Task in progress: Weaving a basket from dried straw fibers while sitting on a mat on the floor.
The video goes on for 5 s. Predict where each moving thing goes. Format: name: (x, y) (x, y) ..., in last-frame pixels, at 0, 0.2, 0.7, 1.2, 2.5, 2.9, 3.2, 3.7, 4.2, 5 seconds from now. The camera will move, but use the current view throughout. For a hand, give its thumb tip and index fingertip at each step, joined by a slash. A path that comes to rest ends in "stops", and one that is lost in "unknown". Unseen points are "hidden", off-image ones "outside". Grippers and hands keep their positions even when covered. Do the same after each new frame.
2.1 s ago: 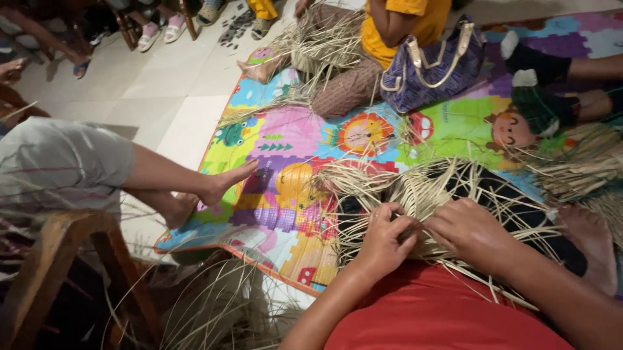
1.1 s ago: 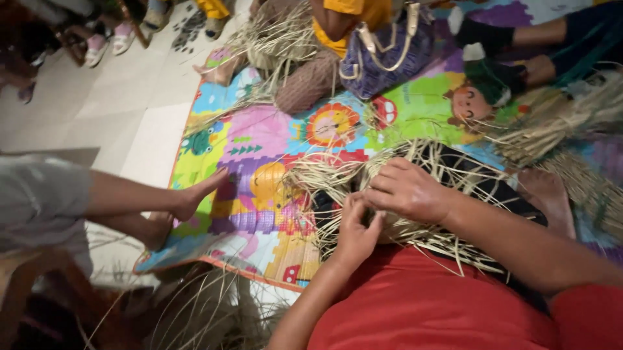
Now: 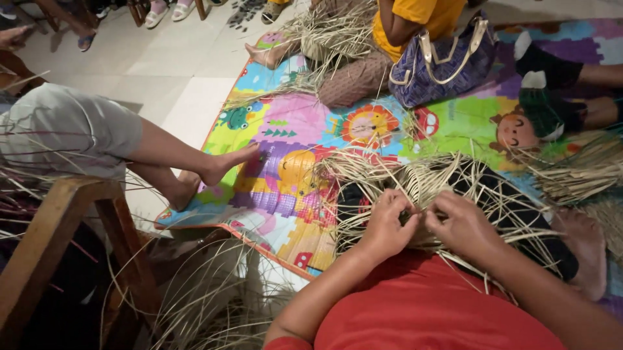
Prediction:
partly woven straw basket: (426, 192) (429, 197) (429, 202) (430, 202) (420, 201) (423, 200) (421, 201) (418, 207) (425, 206) (416, 208)
left hand: (419, 218)/(413, 213) (418, 217)/(414, 212) (416, 214)/(412, 210) (414, 216)/(409, 211) (407, 217)/(401, 213) (408, 218)/(402, 215) (408, 220)/(404, 216) (404, 221)/(401, 216) (402, 218)/(401, 216) (335, 202)/(324, 191)
right hand: (427, 212)/(432, 213) (440, 202)/(445, 206) (556, 170)/(559, 172) (548, 166)/(548, 158) (413, 218)/(424, 215) (415, 219)/(425, 218) (414, 215)/(429, 219) (538, 178)/(547, 185) (477, 189)/(468, 187) (412, 218)/(407, 213)

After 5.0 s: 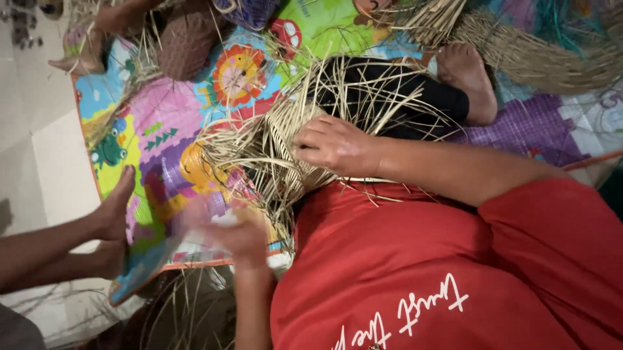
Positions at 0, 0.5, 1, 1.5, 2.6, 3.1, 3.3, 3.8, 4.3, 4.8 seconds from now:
left hand: (220, 194)/(198, 194) (296, 165)/(279, 143) (299, 163)/(290, 153) (299, 162)/(291, 153) (303, 164)/(298, 160) stops
right hand: (303, 156)/(296, 154) (303, 152)/(303, 140) (306, 149)/(308, 145) (308, 152)/(306, 145) (316, 149)/(315, 144) (310, 142)/(312, 135) (335, 107)/(336, 102) (406, 69)/(405, 44) (310, 150)/(303, 145) (310, 158)/(310, 152)

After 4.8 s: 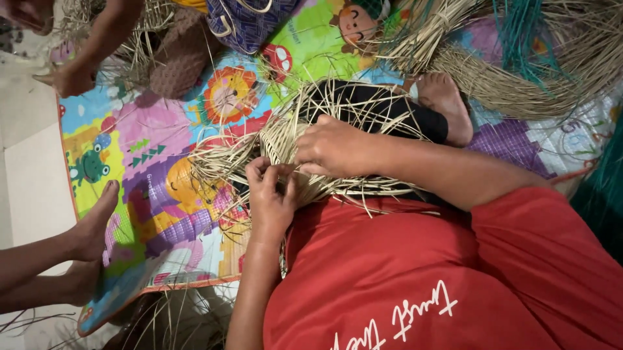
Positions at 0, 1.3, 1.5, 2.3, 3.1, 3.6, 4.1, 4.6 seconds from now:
left hand: (294, 176)/(288, 172) (291, 173)/(287, 173) (291, 172)/(287, 173) (283, 174)/(279, 175) (159, 215)/(139, 220) (281, 175)/(270, 149) (281, 176)/(275, 155) (279, 175)/(276, 155)
right hand: (302, 168)/(302, 162) (292, 172)/(290, 163) (301, 157)/(300, 154) (300, 189)/(285, 167) (307, 192)/(284, 166) (304, 176)/(287, 155) (290, 161)/(292, 153) (292, 157)/(296, 149)

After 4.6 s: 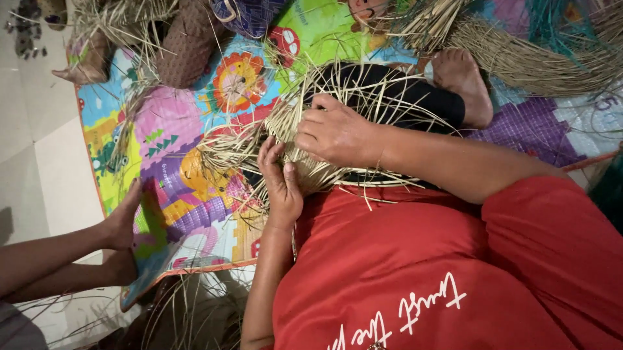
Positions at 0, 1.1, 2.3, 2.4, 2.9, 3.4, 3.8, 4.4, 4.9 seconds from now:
left hand: (288, 164)/(285, 144) (297, 161)/(296, 156) (300, 161)/(296, 157) (300, 161)/(296, 158) (296, 163)/(292, 155) (295, 163)/(292, 160) (296, 164)/(294, 160) (294, 162)/(283, 159) (296, 161)/(292, 160)
right hand: (300, 146)/(304, 137) (323, 135)/(327, 131) (318, 128)/(323, 129) (327, 115)/(332, 117) (389, 115)/(389, 117) (299, 148)/(304, 142) (288, 132)/(300, 131) (257, 157)/(255, 151) (301, 155)/(299, 150)

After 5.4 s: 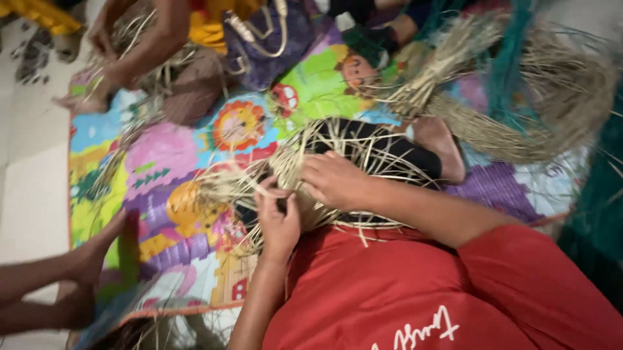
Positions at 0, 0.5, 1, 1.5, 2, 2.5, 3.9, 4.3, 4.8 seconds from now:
right hand: (304, 185)/(302, 178) (314, 167)/(316, 168) (380, 108)/(385, 111) (384, 99)/(378, 95) (298, 190)/(295, 183) (301, 191)/(300, 180) (304, 191)/(297, 184) (306, 189)/(304, 184) (307, 178)/(306, 175)

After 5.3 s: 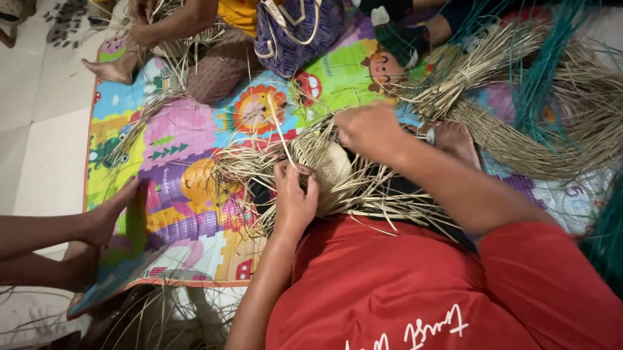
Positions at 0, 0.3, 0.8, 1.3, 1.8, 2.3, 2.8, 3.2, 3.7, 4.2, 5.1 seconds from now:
right hand: (346, 129)/(350, 128) (392, 91)/(401, 96) (400, 101)/(398, 97) (320, 177)/(321, 171) (307, 149)/(311, 147) (271, 150)/(270, 151) (267, 155)/(263, 154) (292, 158)/(283, 151) (320, 173)/(323, 169) (353, 119)/(359, 122) (435, 88)/(435, 84)

